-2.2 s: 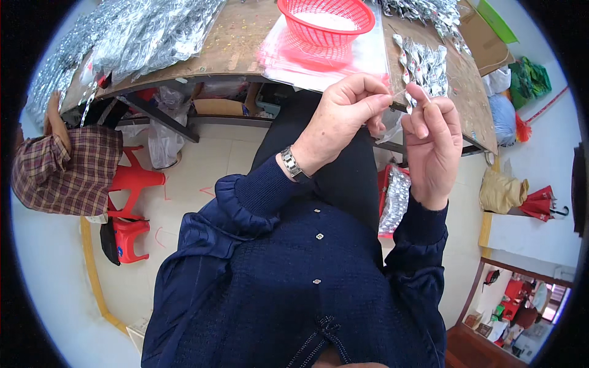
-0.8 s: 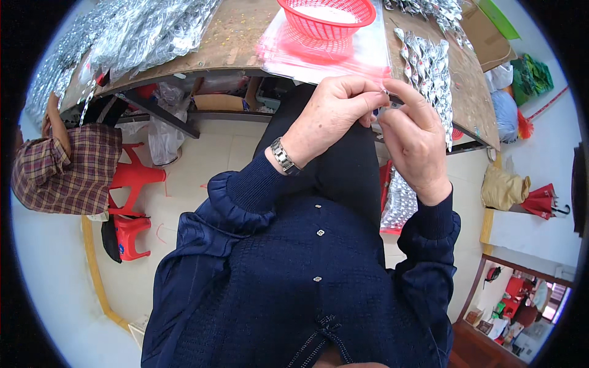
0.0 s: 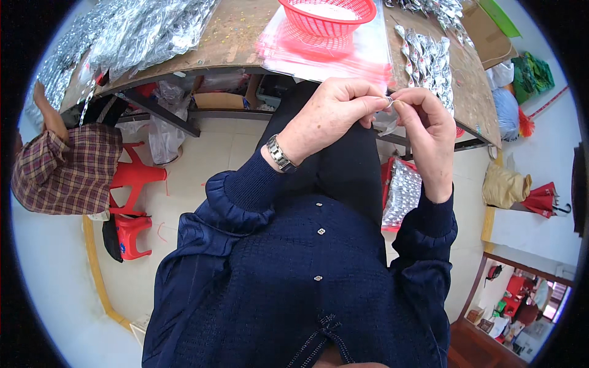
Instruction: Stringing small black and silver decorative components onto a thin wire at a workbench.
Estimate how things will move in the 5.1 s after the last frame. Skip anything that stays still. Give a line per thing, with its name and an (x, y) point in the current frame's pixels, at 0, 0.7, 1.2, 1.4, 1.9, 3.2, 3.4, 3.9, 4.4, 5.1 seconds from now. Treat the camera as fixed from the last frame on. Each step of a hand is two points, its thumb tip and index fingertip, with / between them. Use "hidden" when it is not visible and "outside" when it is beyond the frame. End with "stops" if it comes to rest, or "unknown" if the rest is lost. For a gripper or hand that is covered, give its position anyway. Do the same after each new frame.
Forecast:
thin white string: (390, 100) (397, 94) (407, 92) (390, 94) (380, 88) (389, 103) (389, 103) (389, 100) stops
left hand: (382, 102)/(389, 106) (376, 94)/(383, 99) (382, 96)/(383, 98) (379, 96)/(383, 98) (377, 94)/(383, 95) (382, 107)/(388, 112) (383, 108)/(388, 112) (378, 103)/(384, 107) (381, 102)/(385, 104) (380, 102)/(386, 109)
right hand: (401, 105)/(397, 101) (425, 103)/(421, 103) (415, 108)/(413, 109) (399, 110)/(401, 110) (392, 119)/(393, 118) (396, 104)/(391, 99) (396, 104)/(391, 99) (409, 104)/(406, 94) (396, 107)/(397, 102) (395, 106)/(397, 104)

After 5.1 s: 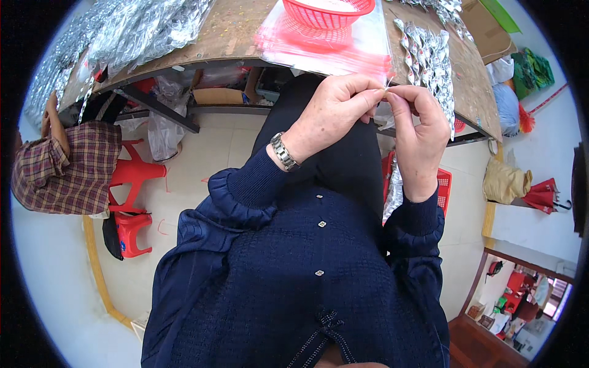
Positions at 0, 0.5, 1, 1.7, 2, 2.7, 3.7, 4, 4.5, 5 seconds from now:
thin white string: (388, 86) (384, 91) (385, 89) (400, 97) (406, 97) (401, 84) (417, 112) (412, 122) (421, 178) (423, 176)
left hand: (380, 92)/(387, 98) (377, 97)/(379, 99) (376, 92)/(382, 98) (385, 101)/(390, 107) (388, 104)/(393, 107) (391, 94)/(396, 95) (379, 121)/(379, 128) (386, 133)/(386, 142) (399, 188)/(398, 194) (399, 189)/(394, 196)
right hand: (396, 96)/(397, 93) (394, 97)/(396, 95) (394, 96)/(394, 92) (418, 92)/(413, 87) (431, 92)/(426, 86) (440, 94)/(408, 84) (484, 100)/(477, 103) (457, 104)/(447, 107) (471, 150)/(462, 155) (470, 151)/(463, 155)

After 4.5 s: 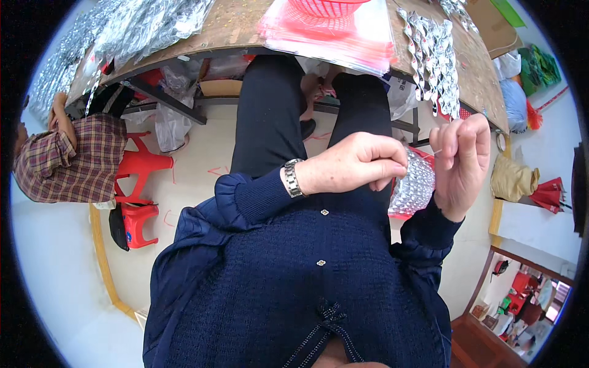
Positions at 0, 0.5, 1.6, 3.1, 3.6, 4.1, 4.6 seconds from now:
thin white string: (424, 159) (426, 159) (431, 155) (429, 137) (415, 122) (410, 115) (413, 111)
left hand: (402, 170)/(401, 177) (402, 173)/(398, 180) (401, 161)/(397, 163) (384, 151)/(383, 159) (409, 130)/(412, 137) (398, 121)/(401, 133) (392, 116)/(400, 124)
right hand: (474, 130)/(465, 134) (473, 133)/(466, 137) (492, 144)/(484, 146) (492, 112)/(486, 114) (453, 97)/(445, 103) (446, 98)/(438, 100) (444, 100)/(434, 101)

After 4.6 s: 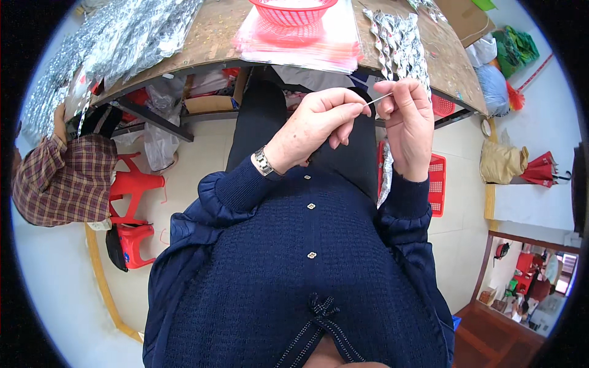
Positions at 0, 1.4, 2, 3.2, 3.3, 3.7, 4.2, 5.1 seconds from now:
twisted silver spiral strip: hidden hidden (315, 123) (333, 79) (341, 60) (357, 68) (407, 27) (400, 23)
thin white string: (378, 99) (362, 93) (360, 99) (357, 71) (355, 57) (355, 26) hidden hidden
left hand: (359, 106)/(368, 113) (353, 96)/(357, 102) (352, 96)/(356, 102) (344, 67)/(351, 71) (345, 50)/(353, 53) (352, 26)/(361, 26) (331, 80)/(340, 80) (304, 55)/(314, 54)
right hand: (406, 84)/(397, 87) (388, 95)/(388, 71) (370, 99)/(367, 100) (378, 99)/(375, 89) (366, 105)/(362, 95) (355, 109)/(354, 111) (413, 49)/(413, 56) (396, 26)/(404, 29)

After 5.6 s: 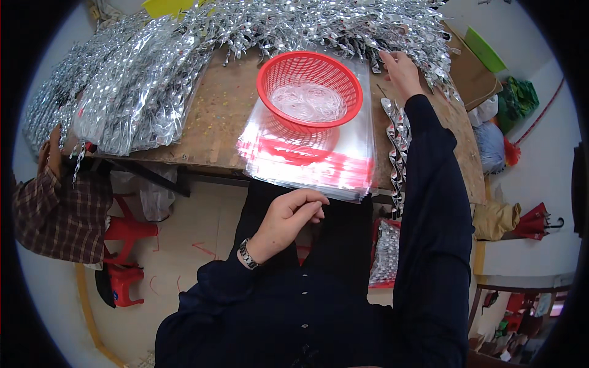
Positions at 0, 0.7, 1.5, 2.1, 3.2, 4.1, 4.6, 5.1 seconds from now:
twisted silver spiral strip: hidden (440, 76) (313, 198) (278, 193) (275, 195) (273, 198) (272, 201) (270, 202)
left hand: (318, 204)/(327, 203) (306, 207)/(316, 205) (310, 214)/(310, 192) (288, 187)/(298, 184) (287, 190)/(297, 187) (283, 190)/(293, 189) stops
right hand: (383, 53)/(387, 61) (441, 85)/(436, 87) (338, 182)/(333, 181) (315, 99)/(315, 92) (315, 105)/(316, 100) (316, 86)/(323, 90) (319, 66)/(322, 75) (324, 71)/(327, 78)

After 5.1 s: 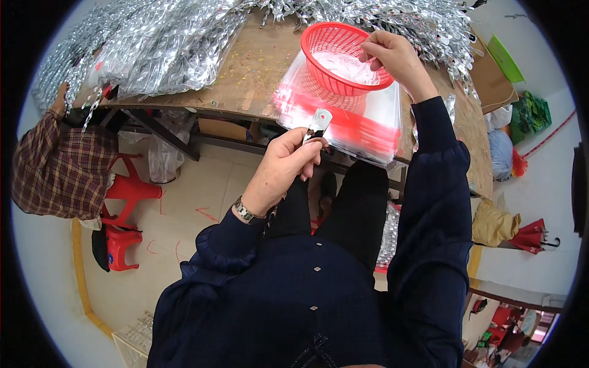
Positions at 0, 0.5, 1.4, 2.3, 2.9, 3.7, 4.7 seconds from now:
twisted silver spiral strip: (302, 153) (300, 154) (296, 158) (326, 163) (313, 161) (345, 180) (339, 192)
thin white string: (363, 63) (360, 63) (373, 56) (350, 139) (363, 173) (348, 200) (367, 198)
right hand: (364, 43)/(365, 50) (363, 47)/(364, 55) (381, 40)/(377, 47) (367, 164)/(365, 168) unknown

